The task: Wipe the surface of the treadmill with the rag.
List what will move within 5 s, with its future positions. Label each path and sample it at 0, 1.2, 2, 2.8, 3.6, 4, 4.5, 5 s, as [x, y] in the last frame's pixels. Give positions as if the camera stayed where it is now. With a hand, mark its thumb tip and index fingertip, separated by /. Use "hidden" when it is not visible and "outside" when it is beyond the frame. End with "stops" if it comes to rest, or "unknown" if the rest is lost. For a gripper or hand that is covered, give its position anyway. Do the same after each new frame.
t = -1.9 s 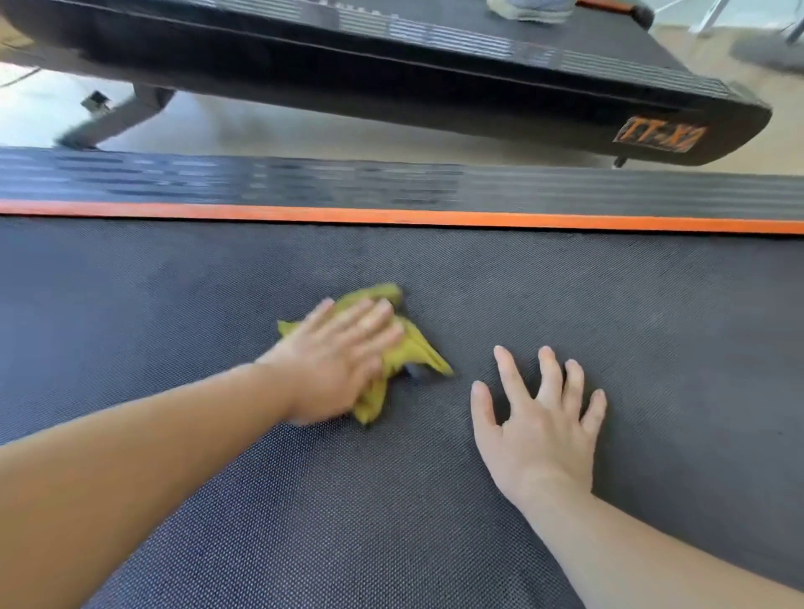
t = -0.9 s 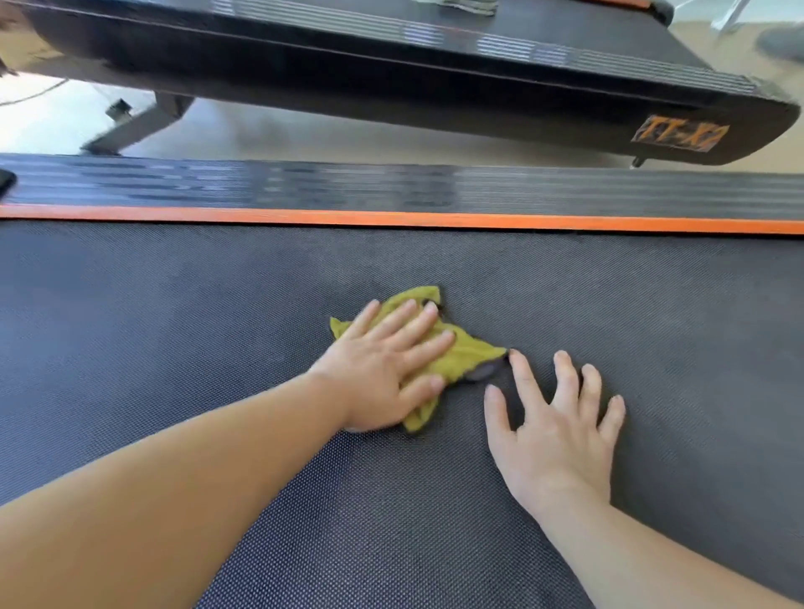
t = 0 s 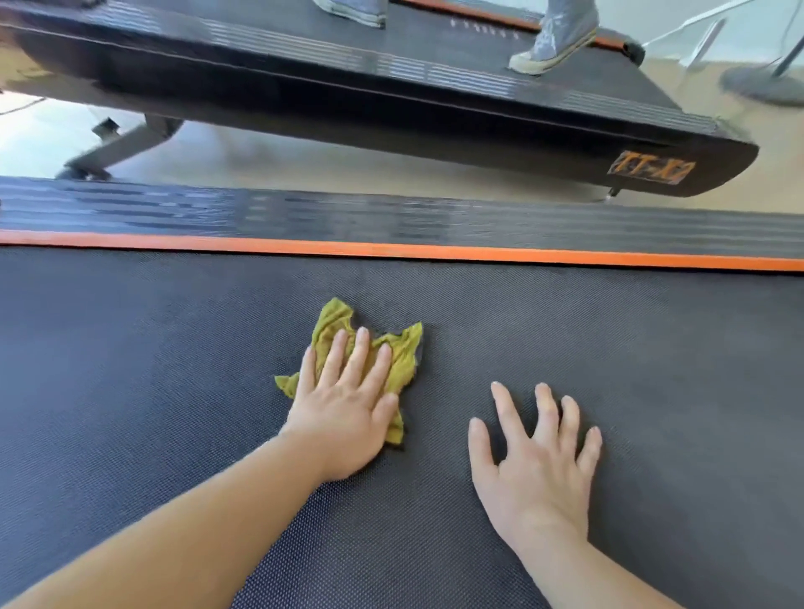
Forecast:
yellow-green and gray rag: [359, 363] [373, 289] [368, 285] [374, 299] [391, 288] [387, 276] [418, 293] [436, 312]
left hand: [395, 390]/[387, 340] [408, 310]/[408, 279] [395, 284]/[398, 264] [390, 312]/[400, 281] [395, 326]/[411, 294] [393, 289]/[397, 271] [428, 327]/[434, 303] [421, 339]/[443, 310]
right hand: [477, 423]/[497, 385] [458, 358]/[488, 326] stops

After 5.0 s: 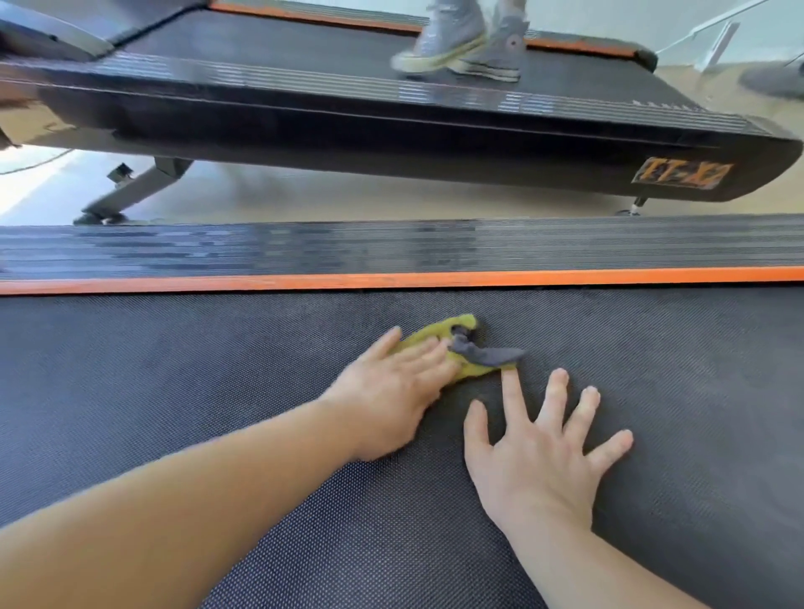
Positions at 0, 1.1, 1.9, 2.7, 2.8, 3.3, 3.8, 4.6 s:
yellow-green and gray rag: [450, 349] [447, 356] [430, 335] [514, 603] [395, 547] outside outside outside
left hand: [434, 382]/[458, 347] [437, 420]/[462, 380] [428, 385]/[451, 343] outside/[504, 601] outside/[402, 550] outside outside outside
right hand: [478, 404]/[512, 364] [479, 401]/[513, 361] [479, 401]/[514, 364] outside/[668, 559] outside/[692, 597] outside outside outside

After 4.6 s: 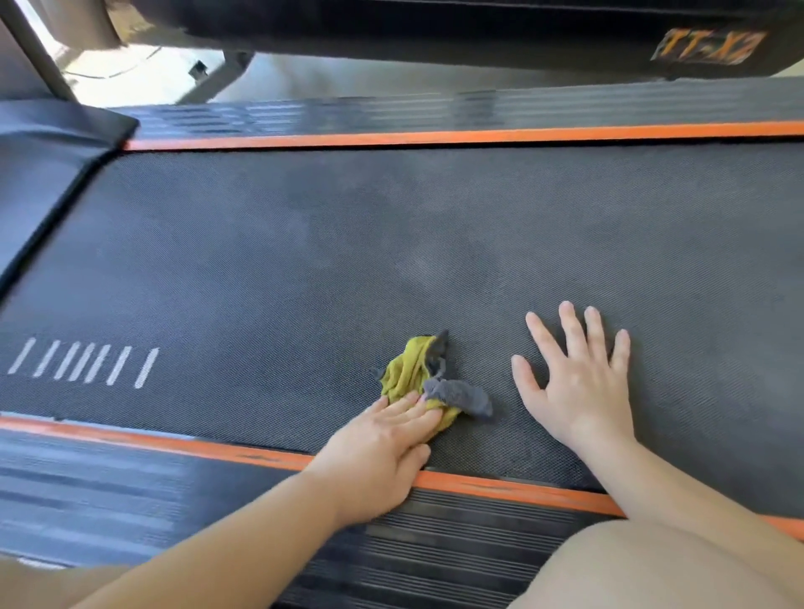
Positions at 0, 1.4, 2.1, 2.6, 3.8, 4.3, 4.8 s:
yellow-green and gray rag: [427, 382] [432, 349] [477, 375] [393, 333] [416, 314] [451, 372] [482, 389]
left hand: [427, 440]/[447, 400] [423, 351]/[425, 321] [466, 370]/[455, 367] [433, 375]/[432, 339] [419, 355]/[435, 330] [452, 453]/[486, 427] [441, 436]/[477, 417]

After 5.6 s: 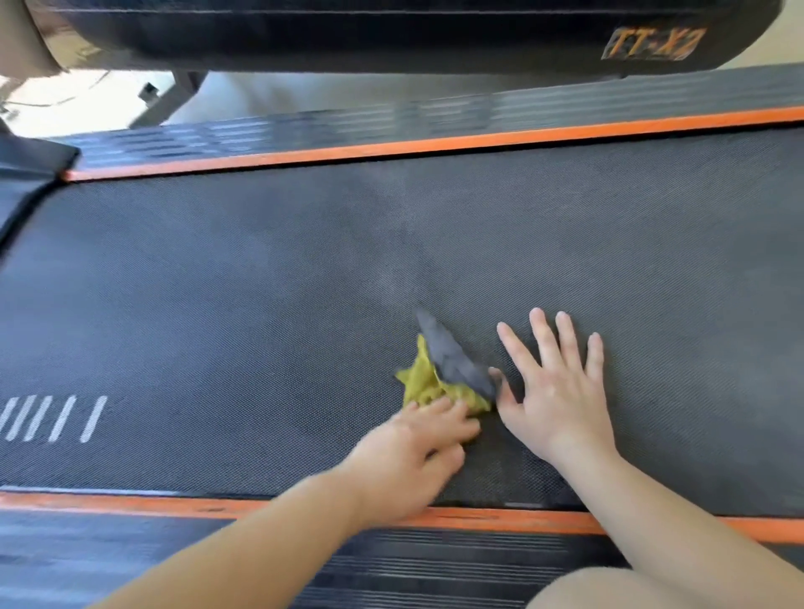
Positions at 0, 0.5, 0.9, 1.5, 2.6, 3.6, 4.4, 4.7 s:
yellow-green and gray rag: [442, 373] [484, 410] [460, 373] [403, 288] [410, 210] [421, 260] [415, 269] [394, 236]
left hand: [456, 444]/[482, 421] [456, 383]/[453, 354] [420, 327]/[422, 322] [415, 320]/[418, 276] [428, 229]/[413, 196] [429, 278]/[444, 245] [413, 284]/[430, 252] [398, 248]/[400, 218]
right hand: [498, 373]/[507, 330] [504, 341]/[508, 318] [480, 293]/[492, 253] [469, 290]/[486, 248] [473, 284]/[486, 255] [478, 285]/[487, 261] [477, 284]/[485, 254] [469, 272]/[485, 246]

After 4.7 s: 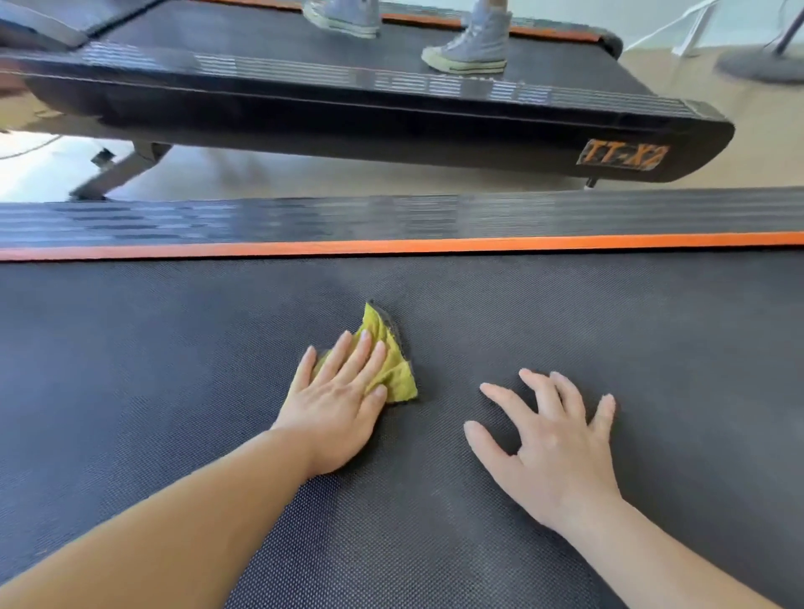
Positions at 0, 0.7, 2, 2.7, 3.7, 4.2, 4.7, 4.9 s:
yellow-green and gray rag: [373, 360] [397, 318] [363, 277] [405, 310] [398, 445] [496, 573] [425, 492] outside
left hand: [379, 381]/[381, 335] [419, 328]/[418, 290] [376, 278]/[363, 257] [412, 334]/[430, 302] [438, 505]/[439, 440] outside/[530, 560] [485, 562]/[461, 468] outside
right hand: [473, 422]/[486, 376] [452, 356]/[469, 312] [451, 356]/[470, 311] [454, 354]/[470, 313] [539, 480]/[531, 417] [594, 591]/[590, 511] stops

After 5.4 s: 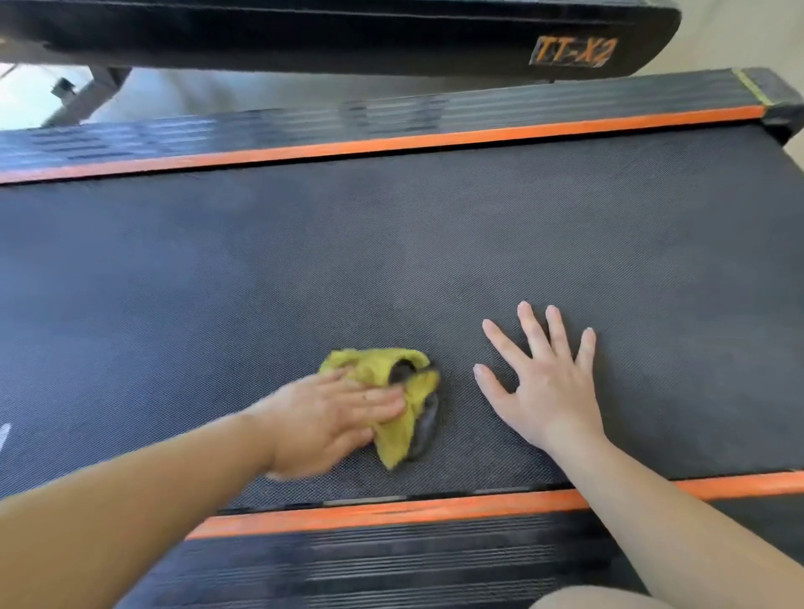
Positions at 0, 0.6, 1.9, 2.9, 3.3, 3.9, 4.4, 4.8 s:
yellow-green and gray rag: [384, 396] [388, 411] [406, 350] [446, 306] [436, 343] [393, 362] [483, 408] [486, 426]
left hand: [373, 423]/[401, 386] [424, 471]/[439, 422] [419, 392]/[432, 345] [446, 329]/[463, 298] [447, 376]/[444, 337] [441, 387]/[413, 351] [520, 463]/[504, 410] [522, 480]/[505, 417]
right hand: [482, 367]/[491, 322] [483, 368]/[491, 323] [482, 398]/[483, 322] [508, 318]/[505, 284] [565, 366]/[564, 328] [563, 412]/[586, 352] [559, 445]/[585, 353] [560, 445]/[584, 353]

